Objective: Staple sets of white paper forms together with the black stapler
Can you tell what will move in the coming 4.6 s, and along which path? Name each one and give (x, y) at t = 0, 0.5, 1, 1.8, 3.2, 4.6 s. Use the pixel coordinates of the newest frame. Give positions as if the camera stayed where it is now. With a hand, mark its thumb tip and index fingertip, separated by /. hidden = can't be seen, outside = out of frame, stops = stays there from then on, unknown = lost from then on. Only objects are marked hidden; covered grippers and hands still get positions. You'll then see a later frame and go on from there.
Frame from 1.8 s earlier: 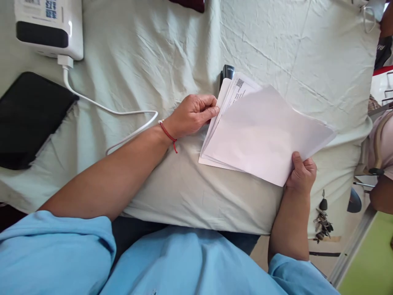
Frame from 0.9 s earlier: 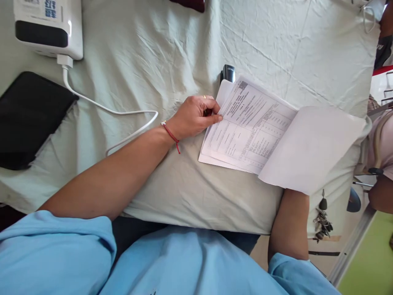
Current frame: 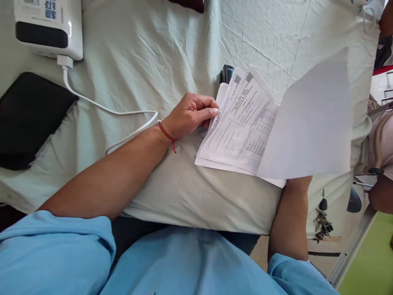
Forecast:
stack of white paper forms: (265, 133) (261, 135) (257, 134) (255, 133) (247, 136) (248, 147)
left hand: (220, 116)/(213, 120) (226, 125)/(214, 120) (226, 120)/(213, 103) (223, 109)/(213, 107) unknown
right hand: (301, 150)/(285, 155) (291, 149)/(286, 151) (289, 149)/(284, 151) (287, 149)/(284, 152) (280, 150)/(285, 156) (282, 160)/(290, 170)

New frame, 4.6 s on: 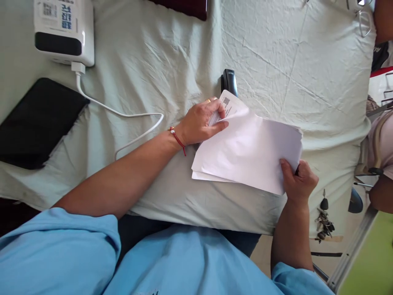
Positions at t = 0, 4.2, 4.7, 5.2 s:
stack of white paper forms: (249, 147) (244, 157) stops
left hand: (225, 127)/(220, 118) (226, 127)/(221, 124) stops

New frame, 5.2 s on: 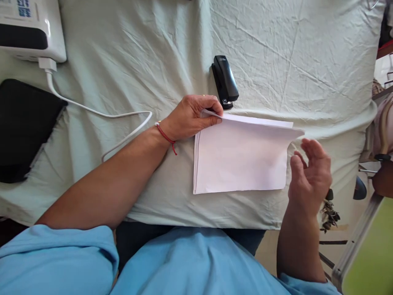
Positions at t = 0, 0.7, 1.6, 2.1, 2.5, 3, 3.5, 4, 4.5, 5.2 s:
stack of white paper forms: (243, 154) (252, 149) (259, 153) (269, 130) (276, 113) (256, 152) (257, 150) (262, 144) (263, 143) (261, 146)
left hand: (231, 122)/(219, 122) (224, 123)/(222, 82) (230, 119)/(232, 111) unknown
right hand: (297, 154)/(315, 142) (286, 152)/(296, 150) unknown

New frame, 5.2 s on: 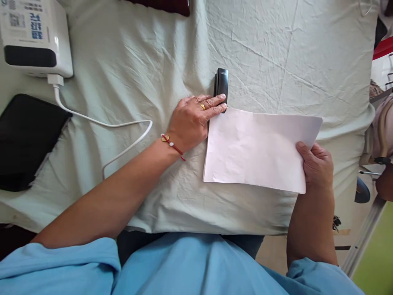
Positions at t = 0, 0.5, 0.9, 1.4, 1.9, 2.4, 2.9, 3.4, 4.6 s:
stack of white paper forms: (258, 150) (256, 161) (253, 145) (251, 144) (256, 138) (257, 132) (268, 125) stops
left hand: (208, 114)/(227, 108) (214, 111)/(220, 91) (221, 119)/(211, 115) (218, 124)/(202, 126) (219, 121)/(195, 126) (218, 123)/(194, 126) (219, 122)/(198, 129) (216, 124)/(199, 128) (218, 120)/(193, 125)
right hand: (293, 141)/(295, 140) (298, 152)/(299, 154) (297, 149)/(295, 150) (295, 147)/(291, 146) (294, 145)/(293, 146) (295, 144)/(297, 143) (300, 143)/(300, 145) stops

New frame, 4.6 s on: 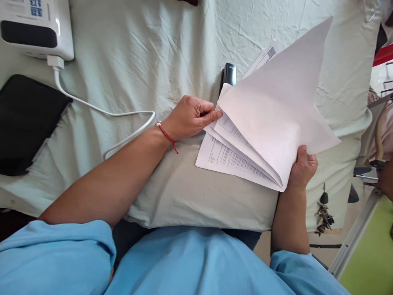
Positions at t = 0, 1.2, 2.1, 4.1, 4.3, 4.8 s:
stack of white paper forms: (270, 123) (269, 124) (265, 129) (250, 160) (250, 161) (247, 162)
left hand: (221, 115)/(197, 119) (219, 117)/(208, 124) (212, 118)/(198, 122) (217, 113)/(217, 122) (221, 111)/(225, 111) (216, 118)/(225, 119)
right hand: (302, 142)/(299, 144) (302, 142)/(299, 144) (300, 147)/(300, 148) (283, 163)/(295, 174) (282, 164)/(295, 175) (286, 154)/(283, 158)

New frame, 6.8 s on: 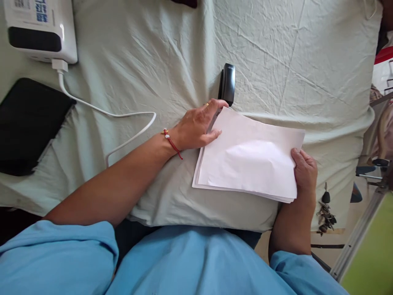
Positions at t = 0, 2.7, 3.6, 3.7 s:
stack of white paper forms: (249, 156) (275, 116) (252, 156) (253, 157)
left hand: (215, 132)/(228, 107) (226, 115)/(211, 128) (217, 123)/(229, 120) (218, 124)/(229, 123)

